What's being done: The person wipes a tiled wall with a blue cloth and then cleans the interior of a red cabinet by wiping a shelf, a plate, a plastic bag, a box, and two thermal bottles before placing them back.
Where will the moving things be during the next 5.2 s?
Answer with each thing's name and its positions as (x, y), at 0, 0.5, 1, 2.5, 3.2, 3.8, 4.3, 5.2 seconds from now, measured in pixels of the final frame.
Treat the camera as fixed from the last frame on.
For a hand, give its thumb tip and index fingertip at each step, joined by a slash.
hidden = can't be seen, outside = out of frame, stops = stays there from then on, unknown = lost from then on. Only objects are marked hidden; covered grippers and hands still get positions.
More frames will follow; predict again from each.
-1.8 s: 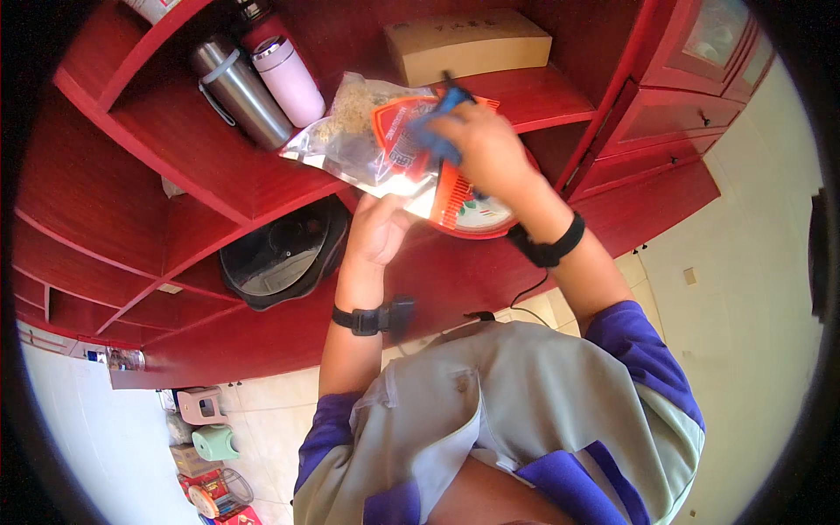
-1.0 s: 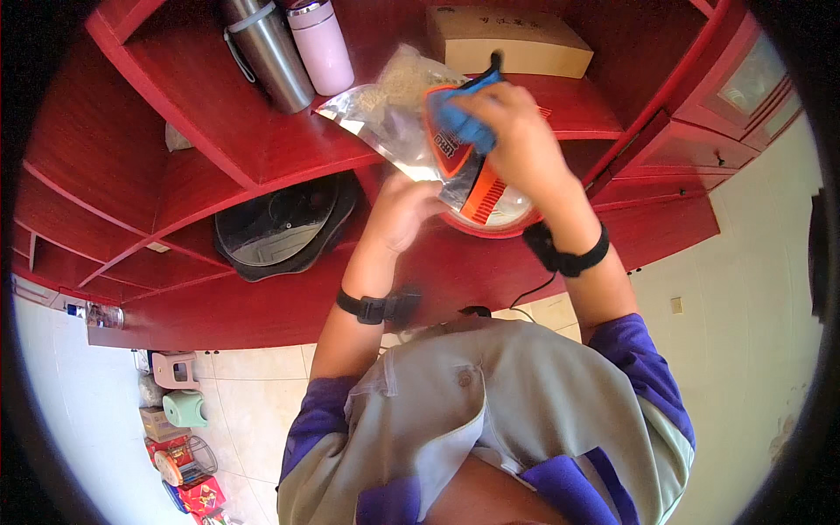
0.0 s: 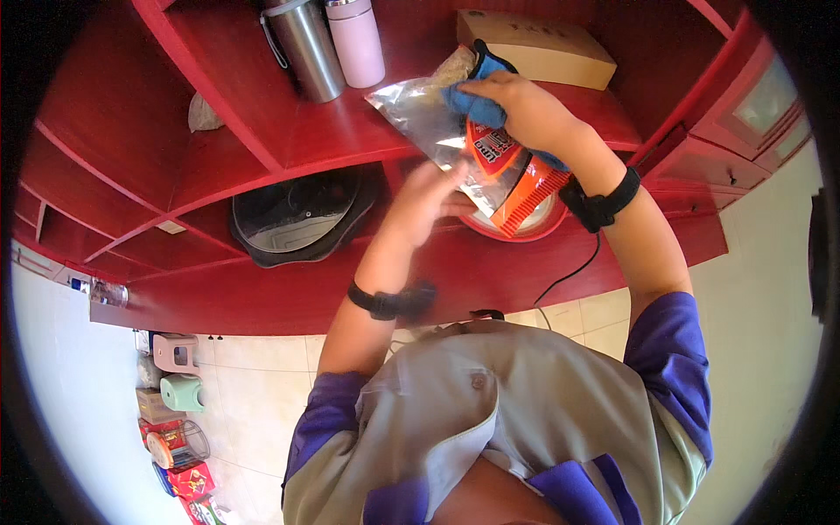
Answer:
blue cloth: (480, 100) (424, 118) (420, 120) (546, 92) (482, 66) (492, 86) (457, 151) (489, 105)
orange and silver plastic bag: (470, 138) (484, 166) (476, 167) (439, 53) (408, 49) (391, 46) (377, 37) (445, 2)
left hand: (459, 163)/(472, 162) (436, 159)/(448, 162) (427, 163)/(435, 171) (380, 59)/(377, 89) (368, 60)/(379, 49) (350, 54)/(363, 41) (402, 61)/(389, 42) (452, 69)/(433, 41)
right hand: (502, 112)/(462, 89) (456, 129)/(414, 117) (461, 137)/(423, 124) (540, 111)/(545, 90) (491, 84)/(488, 59) (493, 91)/(491, 64) (470, 159)/(461, 124) (486, 93)/(475, 61)

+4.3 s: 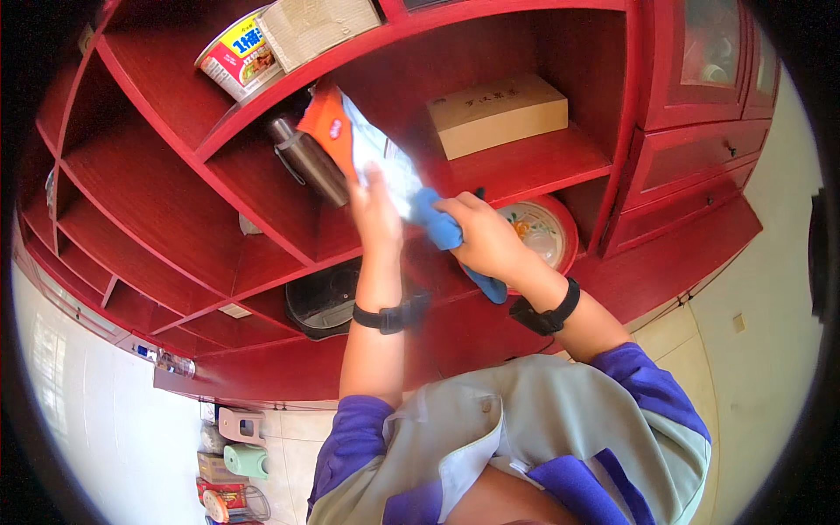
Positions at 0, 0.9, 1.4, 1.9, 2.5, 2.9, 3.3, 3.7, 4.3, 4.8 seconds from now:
blue cloth: (442, 226) (472, 178) (461, 175) (440, 124) (450, 116) (536, 104) (453, 100) (536, 92) (544, 101) (500, 129)
orange and silver plastic bag: (361, 151) (412, 100) (374, 121) stops
left hand: (382, 166)/(374, 150) (435, 155)/(416, 134) (393, 174)/(390, 179) (456, 147)/(452, 143) (448, 153)/(440, 148) (467, 155)/(467, 126) (462, 157)/(465, 133) (465, 154)/(468, 124) (448, 146)/(438, 154) (443, 147)/(436, 156)
right hand: (455, 230)/(440, 203) (465, 169)/(451, 143) (459, 170)/(454, 150) (451, 141)/(434, 117) (458, 127)/(446, 114) (527, 81)/(527, 80) (457, 114)/(447, 110) (526, 99)/(519, 86) (549, 124)/(531, 103) (511, 149)/(496, 139)

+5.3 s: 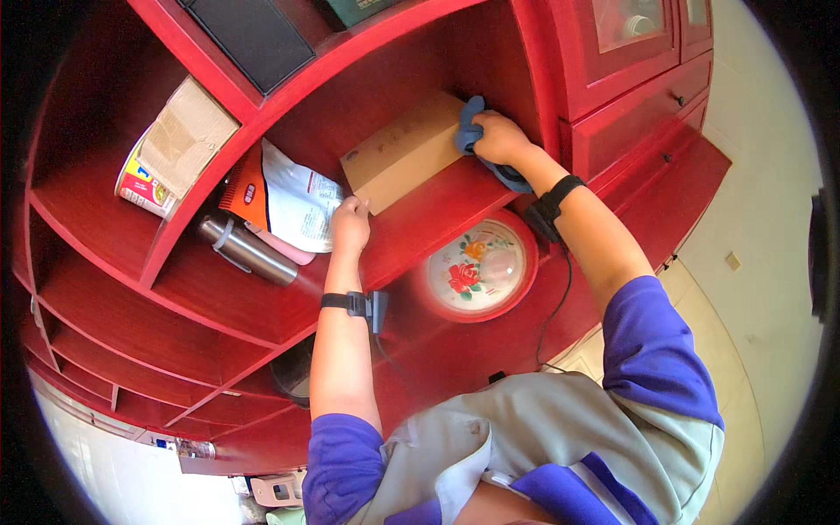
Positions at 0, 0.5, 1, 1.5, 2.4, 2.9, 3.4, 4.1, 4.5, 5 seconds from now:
blue cloth: (472, 135) (531, 182) (489, 162) (487, 173) (389, 201) (378, 174) (433, 151) (461, 121) (522, 164) (565, 210)
tan cardboard tea box: (407, 151) (424, 196) (401, 217) (383, 252) (432, 333) (451, 328) (468, 325) (475, 331) (441, 336) (386, 268)
left hand: (365, 200)/(361, 209) (380, 260)/(381, 273) (384, 242)/(410, 235) (350, 293)/(374, 275) (390, 386)/(392, 352) (412, 377)/(411, 344) (432, 367)/(431, 335) (435, 373)/(431, 345) (392, 381)/(389, 340) (329, 323)/(350, 301)
right hand: (480, 140)/(474, 126) (534, 181)/(531, 169) (500, 189)/(490, 168) (504, 180)/(493, 166) (392, 223)/(383, 199) (381, 196)/(372, 180) (430, 166)/(425, 163) (469, 130)/(463, 124) (518, 171)/(518, 157) (529, 181)/(530, 164)

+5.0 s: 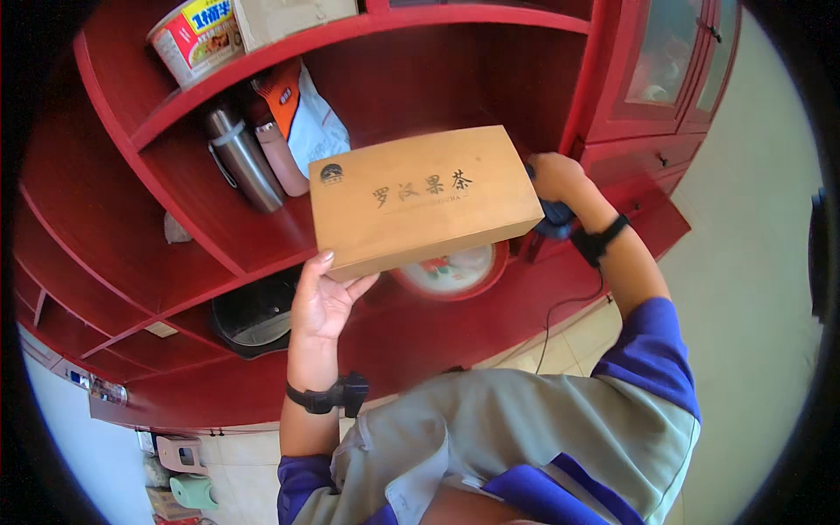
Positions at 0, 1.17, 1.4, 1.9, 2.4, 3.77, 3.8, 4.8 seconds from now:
blue cloth: (551, 214) (506, 197) (506, 193) (505, 180) (415, 209) (401, 211) (397, 212) (393, 198)
orange and silver plastic bag: (304, 118) (304, 118) (304, 118) (311, 123) (339, 96) (335, 106) (333, 107) (349, 103)
tan cardboard tea box: (423, 198) (445, 131) (445, 122) stops
left hand: (325, 250)/(349, 235) (399, 169)/(383, 160) (405, 156)/(387, 154) (348, 176)/(331, 182) (353, 150)/(349, 147) (348, 195)/(331, 168) (344, 191)/(328, 163) (353, 162)/(353, 129)
right hand: (528, 180)/(530, 168) (499, 180)/(500, 152) (492, 160)/(492, 127) (492, 156)/(494, 130) (403, 190)/(396, 150) (388, 186)/(381, 162) (383, 187)/(375, 162) (391, 164)/(396, 147)

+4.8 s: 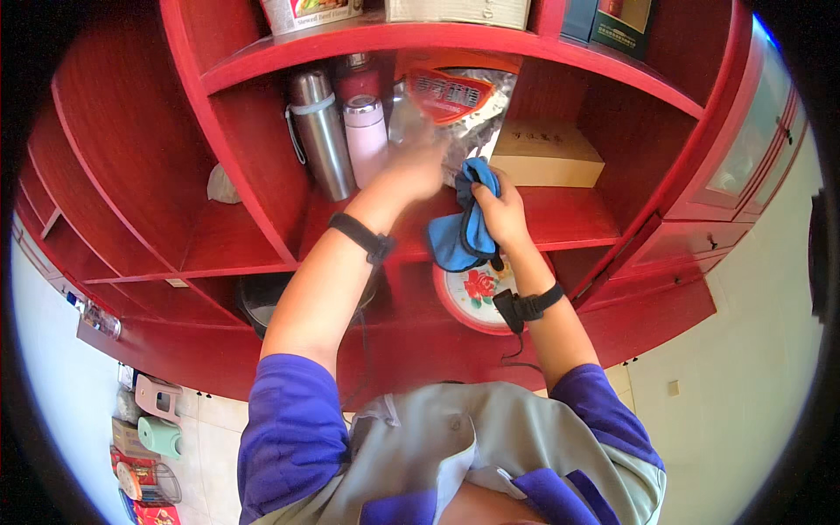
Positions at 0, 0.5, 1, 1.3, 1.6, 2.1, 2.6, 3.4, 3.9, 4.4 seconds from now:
blue cloth: (466, 220) (465, 220) (412, 205) (396, 166) (407, 199) (443, 258) (425, 255) (477, 263) (464, 256) (455, 283)
pink thermal bottle: (367, 140) (367, 140) (368, 144) (356, 131) (364, 143) (371, 203) (408, 238) (475, 301) (505, 326) (461, 300)
left hand: (433, 172)/(440, 136) (445, 178)/(454, 140) (371, 186)/(357, 155) (360, 158)/(351, 141) (371, 165)/(343, 141) (416, 240)/(372, 172) (414, 295)/(397, 253) (450, 301)/(400, 250) (447, 311)/(418, 249) (425, 285)/(392, 246)
right hand: (475, 186)/(480, 169) (477, 187)/(484, 170) (413, 182)/(414, 153) (390, 148)/(386, 149) (408, 179)/(389, 150) (453, 234)/(440, 173) (449, 293)/(426, 274) (483, 307)/(483, 257) (473, 286)/(461, 222) (452, 323)/(457, 259)

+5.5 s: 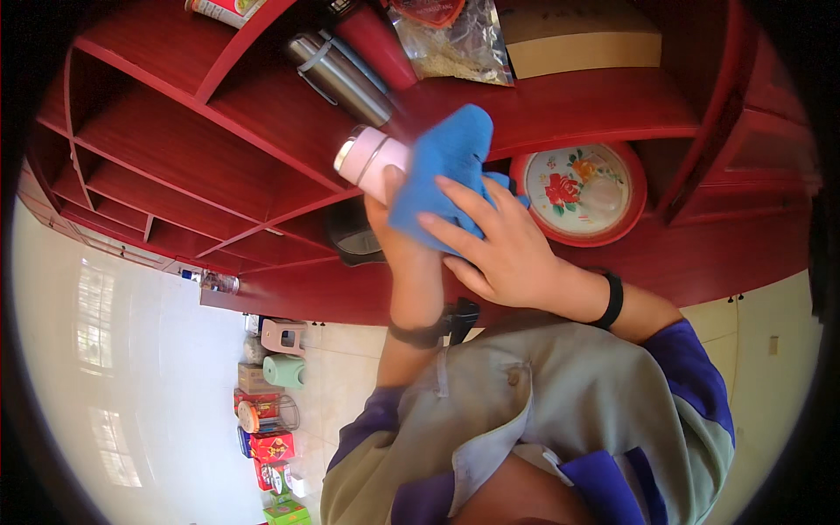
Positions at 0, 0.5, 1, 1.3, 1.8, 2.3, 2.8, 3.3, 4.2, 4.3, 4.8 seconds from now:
blue cloth: (442, 173) (462, 173) (444, 171) (471, 155) (465, 153) (475, 170) (473, 179) (503, 168) (468, 142) (466, 142) (450, 131)
pink thermal bottle: (387, 173) (408, 179) (390, 173) (428, 162) (435, 157) (432, 160) (434, 165) (454, 162) (404, 87) (409, 87) (393, 72)
left hand: (389, 171)/(399, 150) (402, 182)/(409, 137) (377, 172)/(385, 148) (405, 164)/(408, 135) (450, 169)/(413, 130) (468, 184)/(398, 146) (456, 184)/(410, 142) (471, 188)/(432, 146) (435, 107)/(389, 81) (434, 107)/(395, 84) (414, 94)/(375, 76)
right hand: (457, 249)/(429, 207) (469, 222)/(460, 153) (461, 238)/(430, 199) (472, 175)/(465, 127) (469, 201)/(458, 144) (480, 193)/(472, 142) (480, 209)/(471, 160) (493, 189)/(500, 139) (450, 128)/(447, 92) (449, 132)/(445, 100) (430, 115)/(433, 90)

